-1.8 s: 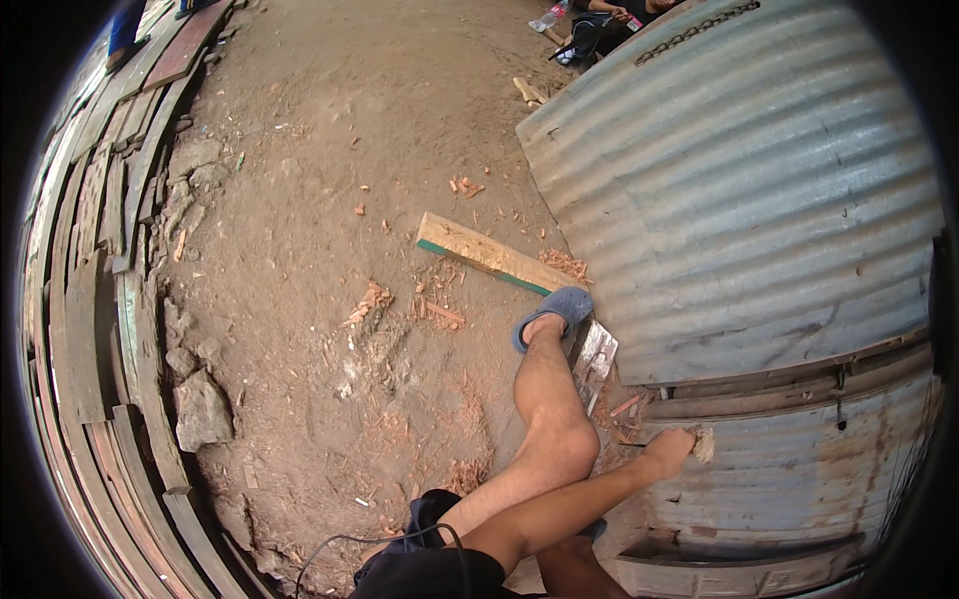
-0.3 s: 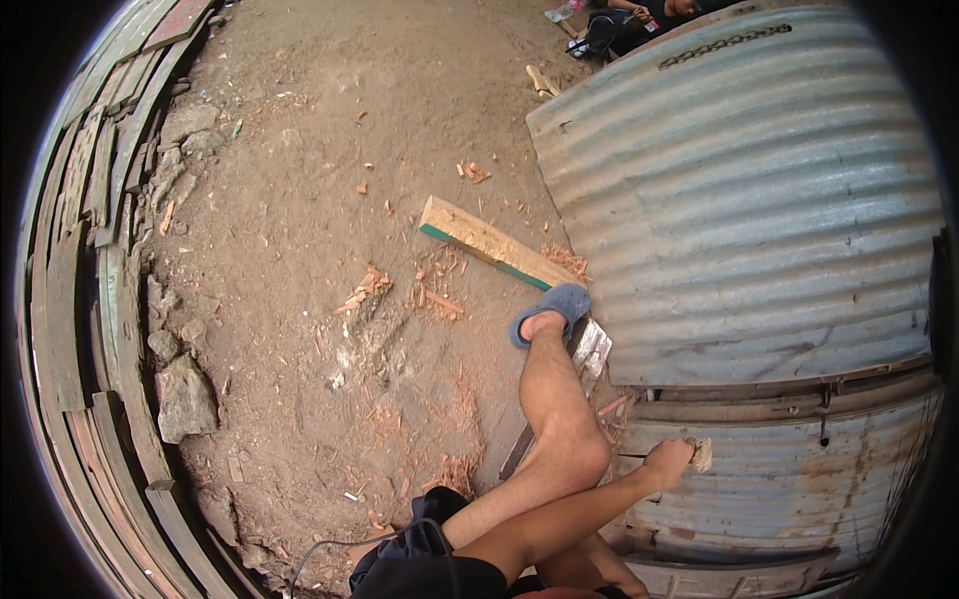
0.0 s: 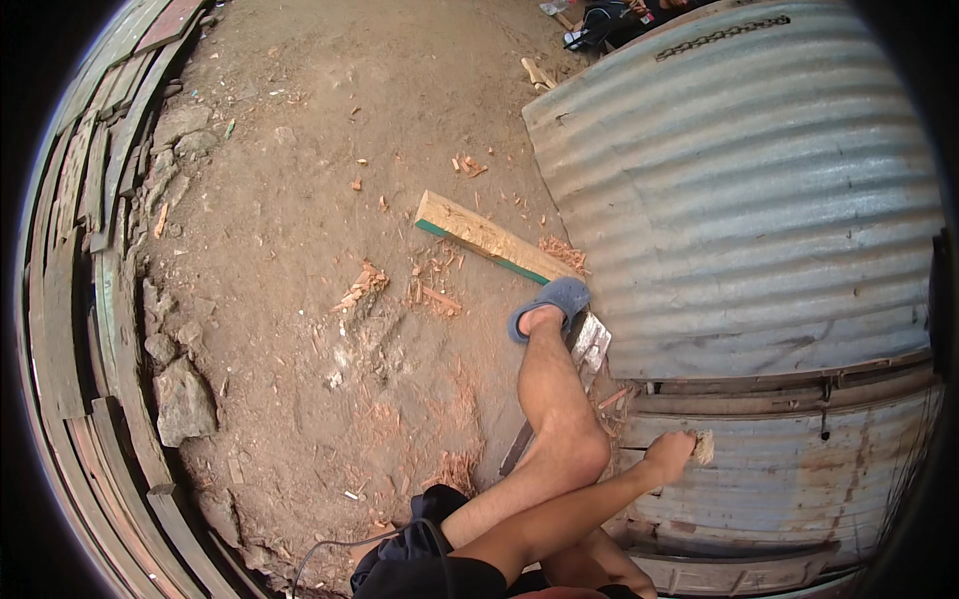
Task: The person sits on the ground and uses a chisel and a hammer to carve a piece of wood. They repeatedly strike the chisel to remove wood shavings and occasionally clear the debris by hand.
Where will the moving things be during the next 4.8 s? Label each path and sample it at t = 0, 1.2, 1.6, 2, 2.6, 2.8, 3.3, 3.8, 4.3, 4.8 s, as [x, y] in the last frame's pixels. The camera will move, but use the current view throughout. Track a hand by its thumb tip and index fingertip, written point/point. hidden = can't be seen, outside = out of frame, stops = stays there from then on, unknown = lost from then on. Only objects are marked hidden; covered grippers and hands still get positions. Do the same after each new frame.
chisel with frayed wooden handle: [701, 448] [689, 452] [682, 455] [681, 461] [664, 476] [664, 481] stops
left hand: [674, 463]/[684, 441] [661, 463]/[674, 444] [656, 469]/[662, 453] [653, 472]/[669, 450] [640, 482]/[644, 473] [641, 486]/[648, 476] [646, 489]/[658, 476] [646, 489]/[651, 483] stops

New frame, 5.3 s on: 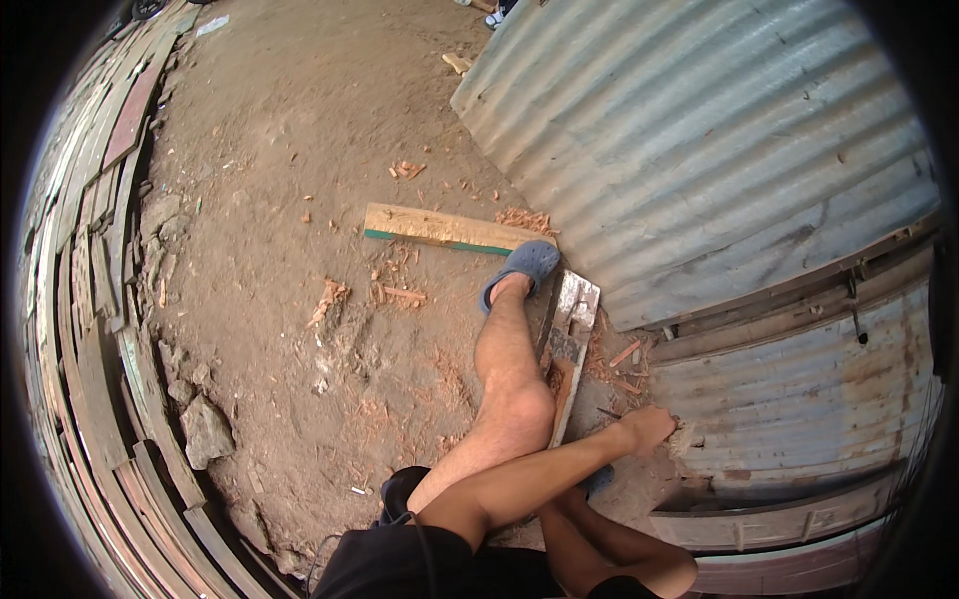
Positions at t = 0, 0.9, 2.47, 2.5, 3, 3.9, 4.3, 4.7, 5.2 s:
chisel with frayed wooden handle: [677, 434] [669, 439] [634, 425] [635, 427] [643, 431] [651, 434] stops
left hand: [643, 445]/[651, 434] [641, 445]/[649, 435] [619, 427]/[624, 417] [620, 427]/[625, 418] [627, 429]/[633, 419] [628, 433]/[634, 423] stops
right hand: [533, 478]/[548, 464] [541, 477]/[548, 468] [510, 468]/[515, 467] [511, 469]/[515, 466] [521, 471]/[518, 462] stops

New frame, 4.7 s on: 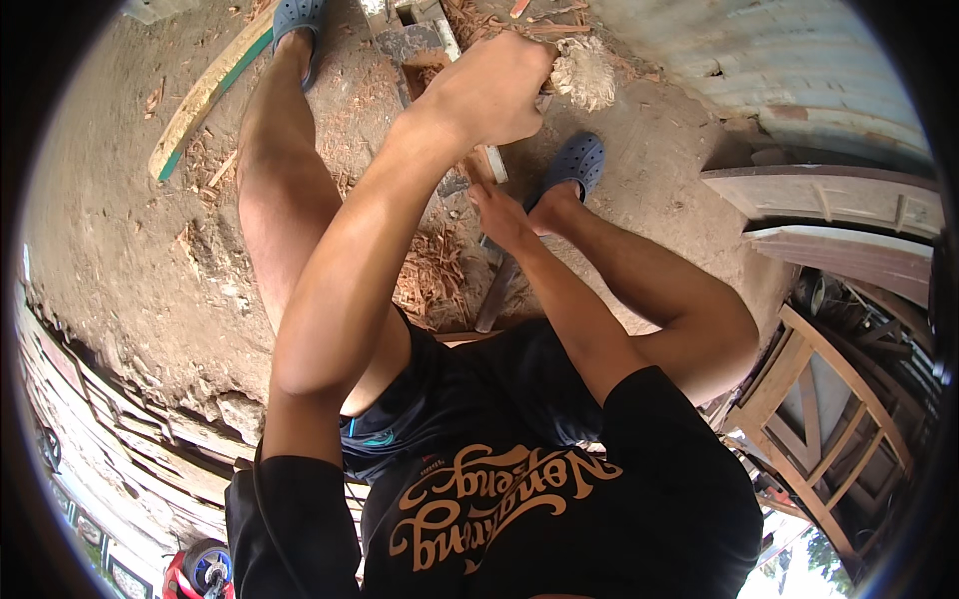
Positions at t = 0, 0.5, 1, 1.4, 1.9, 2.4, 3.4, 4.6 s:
chisel with frayed wooden handle: [566, 78] [576, 75] [585, 75] [590, 76] [591, 77] [595, 76] [594, 71] [601, 76]
left hand: [519, 97]/[517, 81] [520, 99]/[524, 85] [523, 96]/[533, 74] [525, 95]/[538, 75] [531, 101]/[541, 86] [537, 102]/[545, 85] [534, 98]/[543, 79] [544, 106]/[552, 87]
right hand: [485, 208]/[475, 193] [484, 206]/[477, 194] [491, 196]/[495, 192] [478, 197]/[488, 196] [480, 199]/[489, 200] [475, 203]/[486, 196] stops

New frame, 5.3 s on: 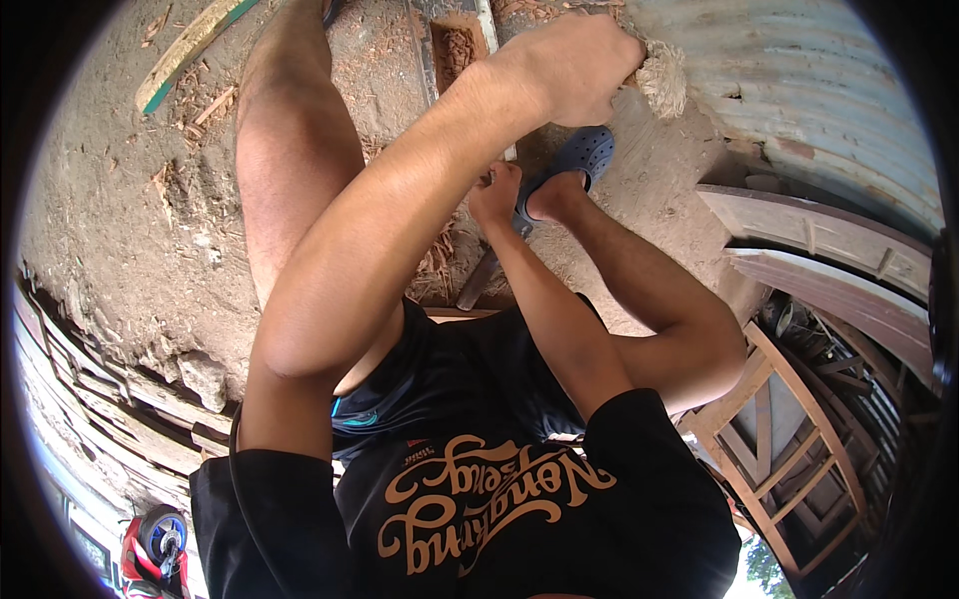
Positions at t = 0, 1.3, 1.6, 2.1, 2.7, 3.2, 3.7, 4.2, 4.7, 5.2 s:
chisel with frayed wooden handle: [652, 78] [656, 77] [658, 80] [656, 80] [653, 80] [659, 83] [658, 85] [618, 91] [609, 118] [629, 105]
hatchet-style hammer with dark handle: [487, 264] [487, 264] [487, 264] [487, 264] [487, 264] [487, 264] [487, 264] [498, 244] [498, 246] [507, 222]
left hand: [591, 91]/[601, 74] [594, 87]/[604, 73] [592, 92]/[597, 81] [589, 88]/[593, 79] [588, 90]/[590, 81] [595, 92]/[596, 81] [591, 89]/[592, 83] [566, 95]/[569, 87] [576, 122]/[573, 104] [595, 105]/[592, 93]
right hand: [479, 180]/[484, 170] [508, 173]/[519, 175] [504, 165]/[509, 172] [482, 172]/[491, 175] [481, 170]/[489, 178] [483, 171]/[492, 176] [486, 173]/[491, 176] [484, 233]/[512, 230] [473, 245]/[492, 253] [498, 199]/[489, 198]

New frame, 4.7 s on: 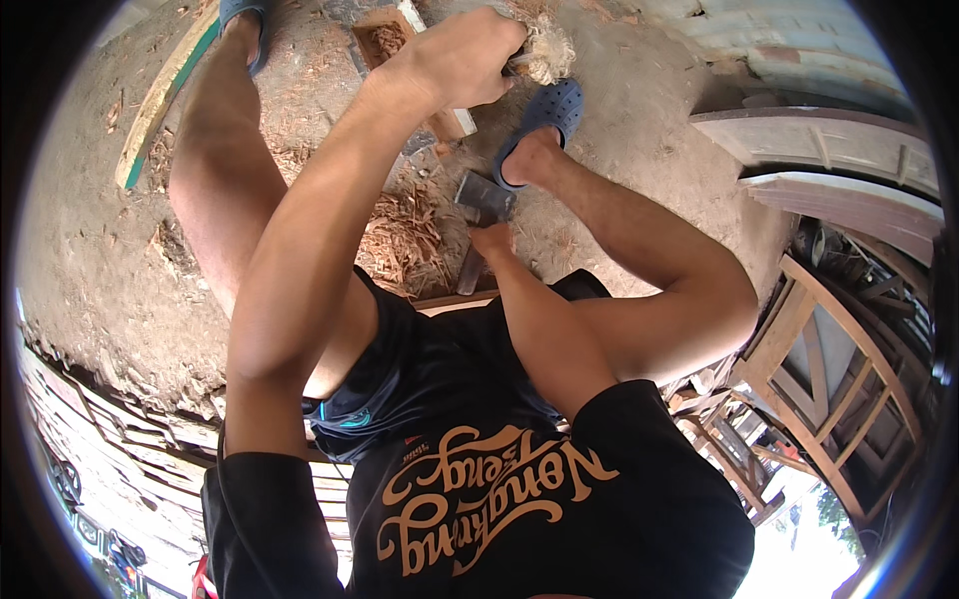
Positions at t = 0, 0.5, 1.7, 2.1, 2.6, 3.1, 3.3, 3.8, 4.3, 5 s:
chisel with frayed wooden handle: [533, 57] [540, 34] hidden hidden hidden hidden outside outside outside outside
hatchet-style hammer with dark handle: [482, 223] [468, 193] [436, 198] [441, 199] [449, 191] [442, 200] [480, 182] [518, 168] [479, 184] [542, 175]
left hand: [499, 72]/[490, 55] [502, 46]/[497, 36] outside outside outside outside outside outside outside outside
right hand: [468, 229]/[491, 232] [474, 176]/[464, 177] [426, 195]/[434, 209] [426, 206]/[433, 219] [449, 218]/[462, 220] [429, 211]/[434, 224] [464, 184]/[466, 193] [500, 152]/[500, 161] [479, 161]/[481, 174] [527, 160]/[527, 170]

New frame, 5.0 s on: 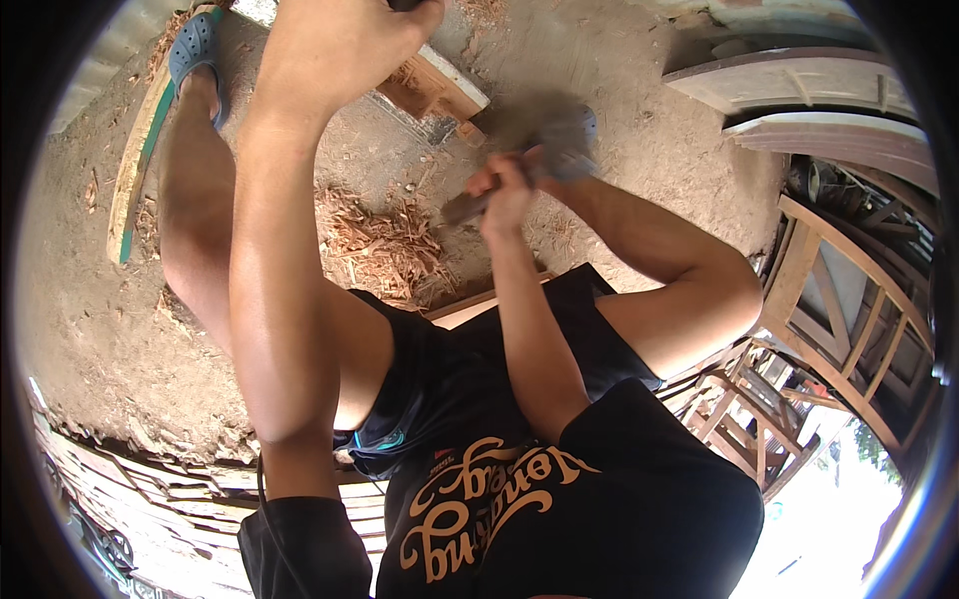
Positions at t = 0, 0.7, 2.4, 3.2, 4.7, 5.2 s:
hatchet-style hammer with dark handle: [518, 172] [472, 167] [805, 175] [497, 158] [460, 151] [817, 198]
left hand: [414, 1]/outside [408, 1]/outside outside outside outside/[286, 12] outside
right hand: [501, 157]/[504, 167] [458, 150]/[466, 159] [847, 172]/[815, 173] [490, 120]/[499, 132] [453, 124]/[460, 128] [849, 199]/[824, 187]

